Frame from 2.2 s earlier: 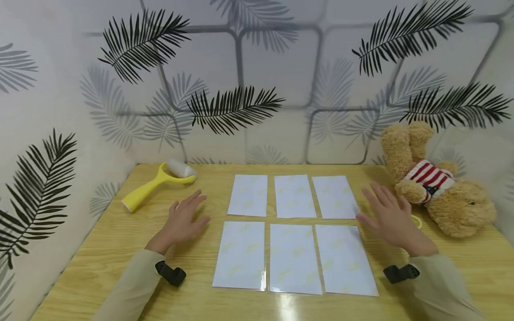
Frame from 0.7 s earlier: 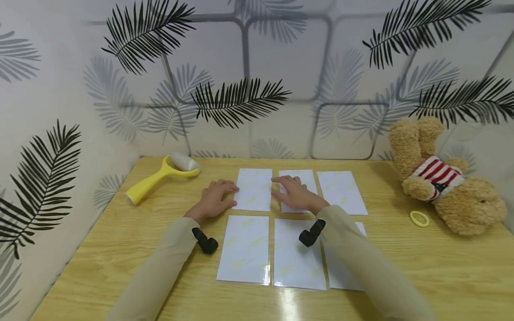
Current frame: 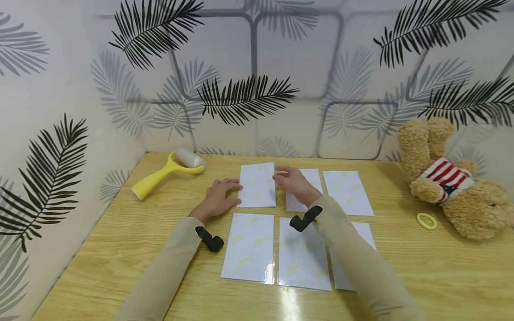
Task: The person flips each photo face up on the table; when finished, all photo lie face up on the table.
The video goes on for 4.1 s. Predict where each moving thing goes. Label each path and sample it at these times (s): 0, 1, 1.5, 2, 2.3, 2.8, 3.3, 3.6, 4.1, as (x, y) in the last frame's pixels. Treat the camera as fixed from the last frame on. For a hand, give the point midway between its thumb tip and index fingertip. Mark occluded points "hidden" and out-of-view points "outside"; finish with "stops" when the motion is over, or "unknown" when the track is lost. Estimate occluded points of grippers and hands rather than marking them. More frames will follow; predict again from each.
potted plant photo: (257, 185) (254, 171) (252, 170) (251, 175) (254, 182) (257, 178) (260, 182) (258, 184) (257, 187)
left hand: (245, 191) (239, 176) (237, 170) (245, 167) (251, 170) (257, 184) (255, 194) (253, 196) (251, 196)
right hand: (274, 171) (266, 171) (264, 171) (256, 175) (254, 171) (263, 166) (275, 173) (276, 178) (278, 189)

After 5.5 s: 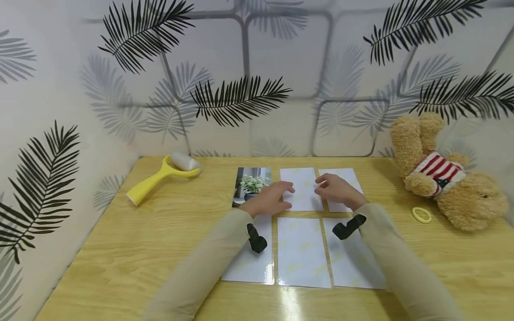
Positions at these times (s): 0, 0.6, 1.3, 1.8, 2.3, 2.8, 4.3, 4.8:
pink flowers photo: (301, 189) (303, 187) (302, 182) (305, 177) (301, 179) (299, 184) stops
left hand: (291, 196) (293, 200) (291, 194) (284, 175) (288, 173) (294, 170) (290, 195) (290, 195)
right hand: (311, 184) (315, 178) (305, 177) (310, 174) (303, 175) (298, 170) (309, 181) (311, 187)

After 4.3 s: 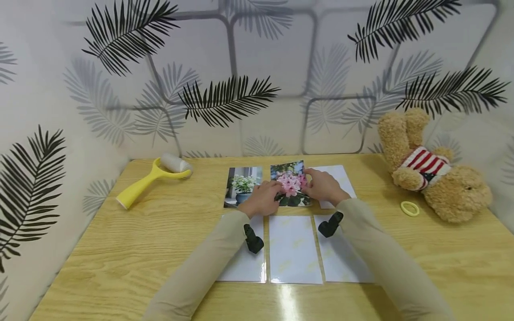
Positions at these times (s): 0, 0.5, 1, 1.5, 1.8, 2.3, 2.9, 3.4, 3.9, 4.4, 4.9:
left hand: (282, 194) (281, 194) (296, 187) (319, 187) (324, 196) (324, 196) (315, 174) (313, 170) (320, 167) (330, 171) (336, 187)
right hand: (300, 179) (302, 185) (327, 181) (343, 184) (344, 183) (348, 177) (340, 174) (337, 175) (329, 178) (336, 168) (345, 166)

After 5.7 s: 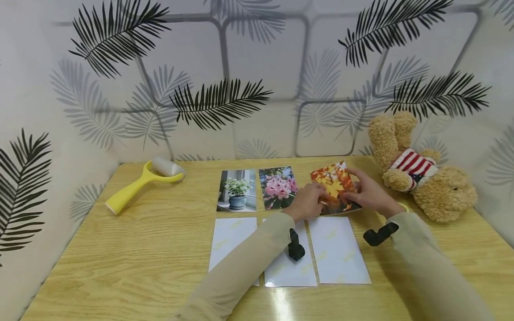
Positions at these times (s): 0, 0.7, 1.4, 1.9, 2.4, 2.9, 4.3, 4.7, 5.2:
orange maple leaves photo: (335, 188) (324, 187) stops
red flower photo: (230, 242) (230, 242) (230, 242) (230, 242) (230, 242) (230, 242) (228, 242) (227, 240) (217, 243)
left hand: (321, 198) (313, 196) (315, 191) (282, 202) (226, 238) (218, 252) (215, 232) (213, 227) (209, 223)
right hand: (338, 180) (327, 183) (328, 183) (300, 198) (265, 214) (257, 215) (240, 233) (239, 232) (234, 240)

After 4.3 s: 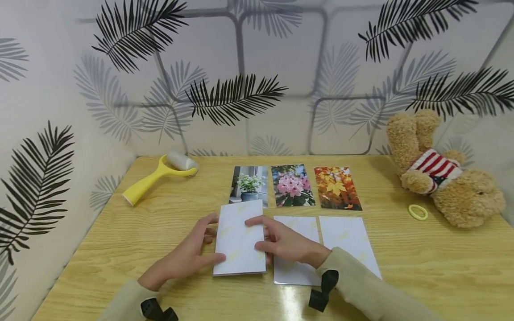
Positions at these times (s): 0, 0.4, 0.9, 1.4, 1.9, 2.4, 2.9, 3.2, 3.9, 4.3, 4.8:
red flower photo: (240, 238) (239, 236) (229, 238) (232, 243) (238, 243) (252, 252) (249, 256) (244, 250) stops
left hand: (227, 227) (225, 222) (221, 218) (228, 218) (238, 221) (249, 242) (243, 252) (238, 246) (239, 240) (260, 237) (285, 252)
right hand: (251, 229) (251, 228) (246, 236) (241, 228) (247, 207) (254, 223) (260, 235) (255, 232) (269, 225) (300, 216) (307, 215)

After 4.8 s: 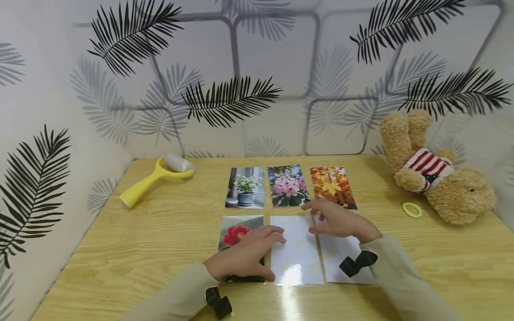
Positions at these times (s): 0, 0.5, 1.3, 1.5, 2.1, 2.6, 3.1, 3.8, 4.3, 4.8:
pampas grass photo: (296, 249) (296, 249) (294, 245) (295, 244) (294, 237) (290, 234) (284, 238) (291, 236) (303, 243) (309, 243)
left hand: (281, 251) (279, 253) (279, 252) (280, 253) (272, 222) (270, 218) (272, 214) (284, 213) (302, 230) (306, 239)
right hand: (303, 214) (300, 214) (297, 226) (295, 233) (296, 226) (293, 220) (289, 231) (299, 214) (304, 209) (309, 215)

